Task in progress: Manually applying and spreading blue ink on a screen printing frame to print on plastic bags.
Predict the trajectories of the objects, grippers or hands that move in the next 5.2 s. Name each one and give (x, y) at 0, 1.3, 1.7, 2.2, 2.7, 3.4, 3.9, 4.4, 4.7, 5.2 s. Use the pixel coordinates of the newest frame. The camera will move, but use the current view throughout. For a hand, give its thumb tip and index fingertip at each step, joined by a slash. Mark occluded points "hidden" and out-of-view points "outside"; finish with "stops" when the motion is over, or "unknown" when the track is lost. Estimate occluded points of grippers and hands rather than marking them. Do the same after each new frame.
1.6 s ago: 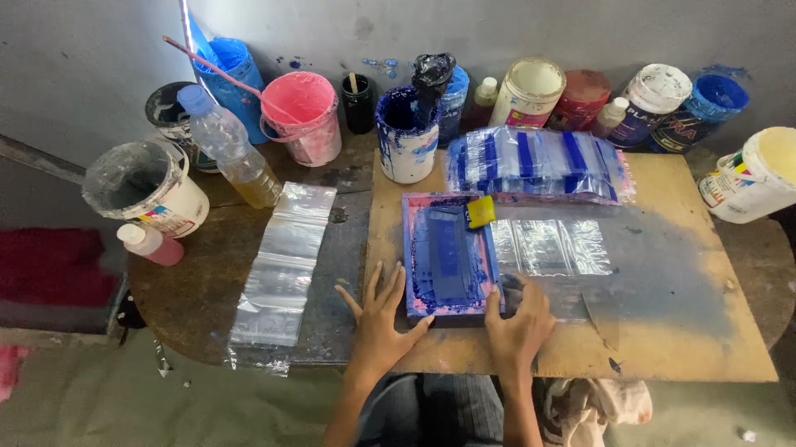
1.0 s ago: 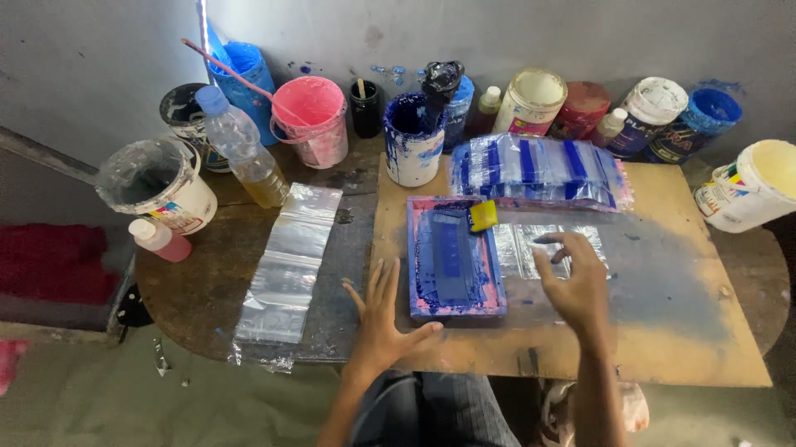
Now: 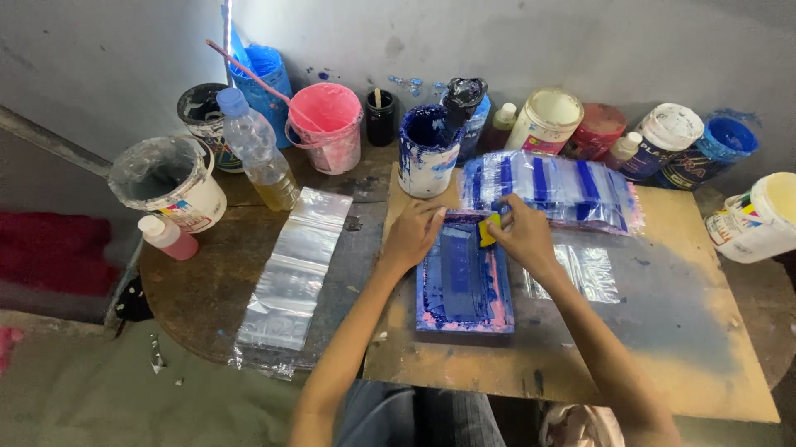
small yellow squeegee: (490, 230) (488, 220) (484, 222) (479, 224) (478, 226) (466, 226) (486, 223) (464, 226) (480, 221) (469, 222)
right hand: (487, 225)/(496, 210) (484, 220)/(494, 212) (482, 222)/(481, 208) (479, 226)/(482, 214) (474, 226)/(479, 219) (462, 227)/(468, 223) (481, 226)/(487, 218) (457, 229)/(463, 222) (470, 222)/(477, 214) (472, 229)/(466, 219)

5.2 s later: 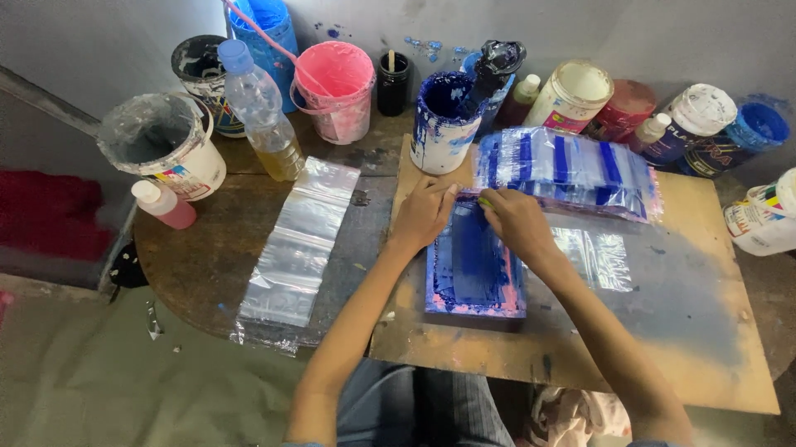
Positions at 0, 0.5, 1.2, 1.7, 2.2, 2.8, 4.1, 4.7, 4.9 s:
small yellow squeegee: (484, 202) (476, 206) (463, 202) (470, 214) (460, 216) (470, 218) (450, 237) (451, 241) (448, 244)
right hand: (487, 209)/(481, 199) (480, 212)/(472, 203) (473, 206)/(468, 202) (487, 215)/(477, 216) (475, 210)/(469, 216) (487, 216)/(475, 219) (464, 231)/(449, 233) (464, 240)/(452, 241) (460, 242)/(449, 245)

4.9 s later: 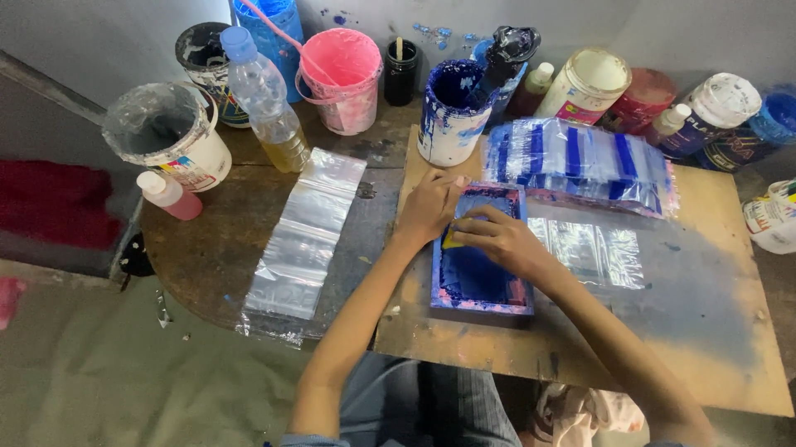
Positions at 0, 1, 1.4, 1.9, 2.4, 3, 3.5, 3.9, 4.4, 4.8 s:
small yellow squeegee: (455, 238) (457, 255) (456, 256) (458, 260) (463, 262) (476, 261) (460, 282) (458, 281) (465, 269) (462, 274)
right hand: (467, 236)/(456, 239) (465, 262)/(451, 261) (462, 263)/(449, 262) (468, 265)/(452, 266) (468, 265)/(455, 268) (484, 258)/(468, 243) (462, 277)/(449, 264) (459, 281)/(447, 267) (467, 268)/(458, 253) (460, 271)/(451, 256)

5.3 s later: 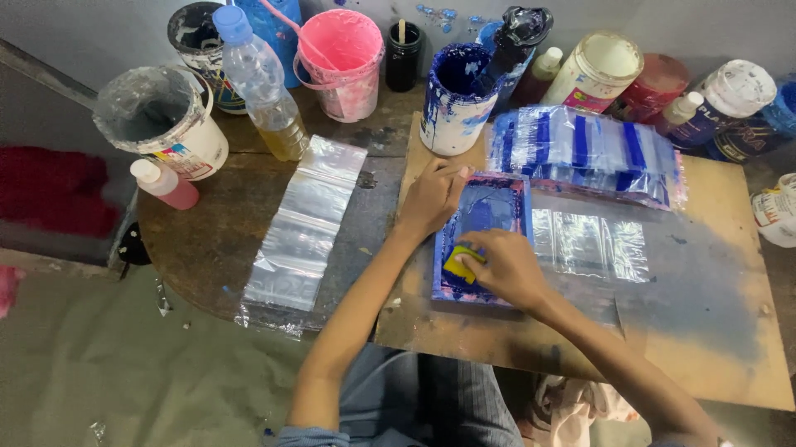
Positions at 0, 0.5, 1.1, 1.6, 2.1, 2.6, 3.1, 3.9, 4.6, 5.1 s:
small yellow squeegee: (463, 264) (468, 248) (458, 243) (471, 247) (470, 263) (461, 272) (462, 250) (460, 238) (501, 199) (500, 177)
right hand: (464, 257)/(458, 241) (467, 239)/(475, 232) (460, 232)/(472, 233) (472, 236)/(481, 234) (468, 249)/(474, 248) (453, 252)/(451, 250) (460, 232)/(463, 228) (461, 223)/(469, 224) (503, 180)/(501, 170) (499, 178)/(497, 165)

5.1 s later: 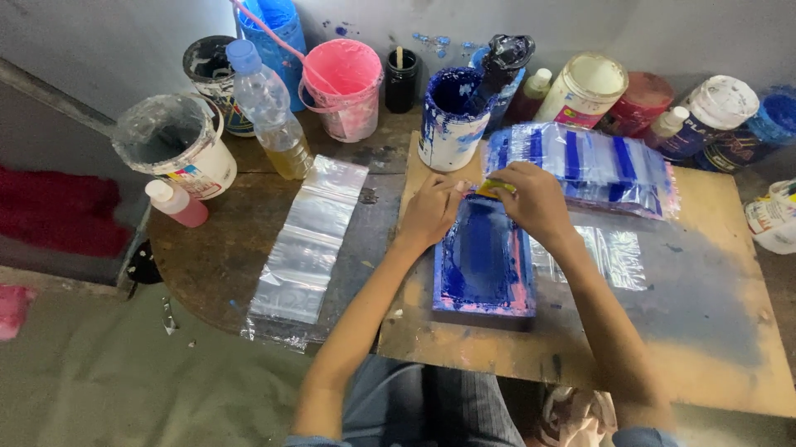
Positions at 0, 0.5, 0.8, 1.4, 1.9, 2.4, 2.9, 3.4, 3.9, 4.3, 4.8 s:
small yellow squeegee: (495, 190) (481, 195) (479, 197) (474, 198) (472, 200) (473, 208) (471, 213) (471, 218) (472, 223) (473, 228) (472, 237)
left hand: (467, 182)/(462, 201) (464, 181)/(457, 212) (467, 176)/(456, 214) (465, 177)/(455, 212) (464, 179)/(451, 213) (463, 180)/(451, 210) (462, 182)/(458, 203) stops
right hand: (494, 190)/(491, 178) (484, 196)/(476, 194) (479, 198)/(474, 197) (480, 200)/(474, 200) (482, 200)/(473, 204) (481, 209)/(474, 211) (484, 216)/(473, 216) (484, 218)/(474, 219) (480, 223)/(473, 224) (479, 229)/(474, 231) (482, 239)/(474, 240)

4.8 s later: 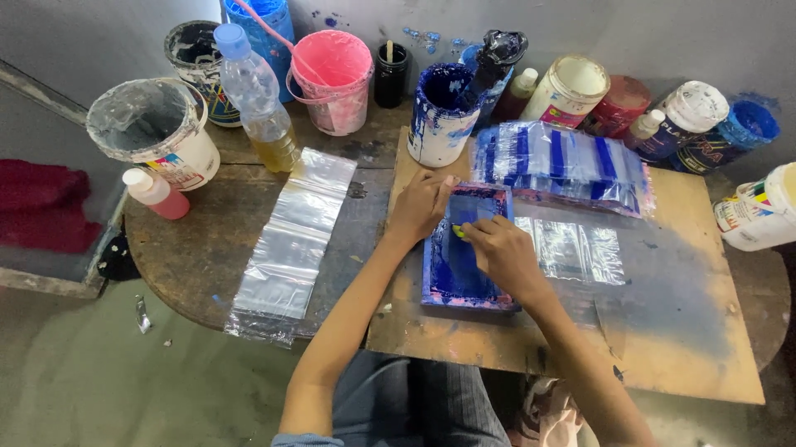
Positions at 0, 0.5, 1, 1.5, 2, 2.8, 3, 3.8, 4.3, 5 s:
small yellow squeegee: (463, 232) (462, 239) (463, 250) (462, 259) (463, 266) (465, 268) (489, 233) (505, 204) stops
left hand: (453, 179)/(451, 196) (452, 179)/(453, 192) (453, 179)/(451, 193) (453, 180)/(451, 194) (453, 179)/(452, 195) (454, 181)/(448, 196) (456, 181)/(452, 198) (455, 179)/(463, 179) (445, 206)/(441, 181) (471, 316)/(439, 252)
right hand: (472, 234)/(464, 235) (473, 243)/(465, 244) (472, 256)/(465, 257) (471, 265)/(465, 264) (474, 274)/(466, 272) (474, 272)/(462, 269) (486, 235)/(488, 221) (508, 197)/(511, 183) (507, 199)/(515, 183) (533, 185)/(521, 190)

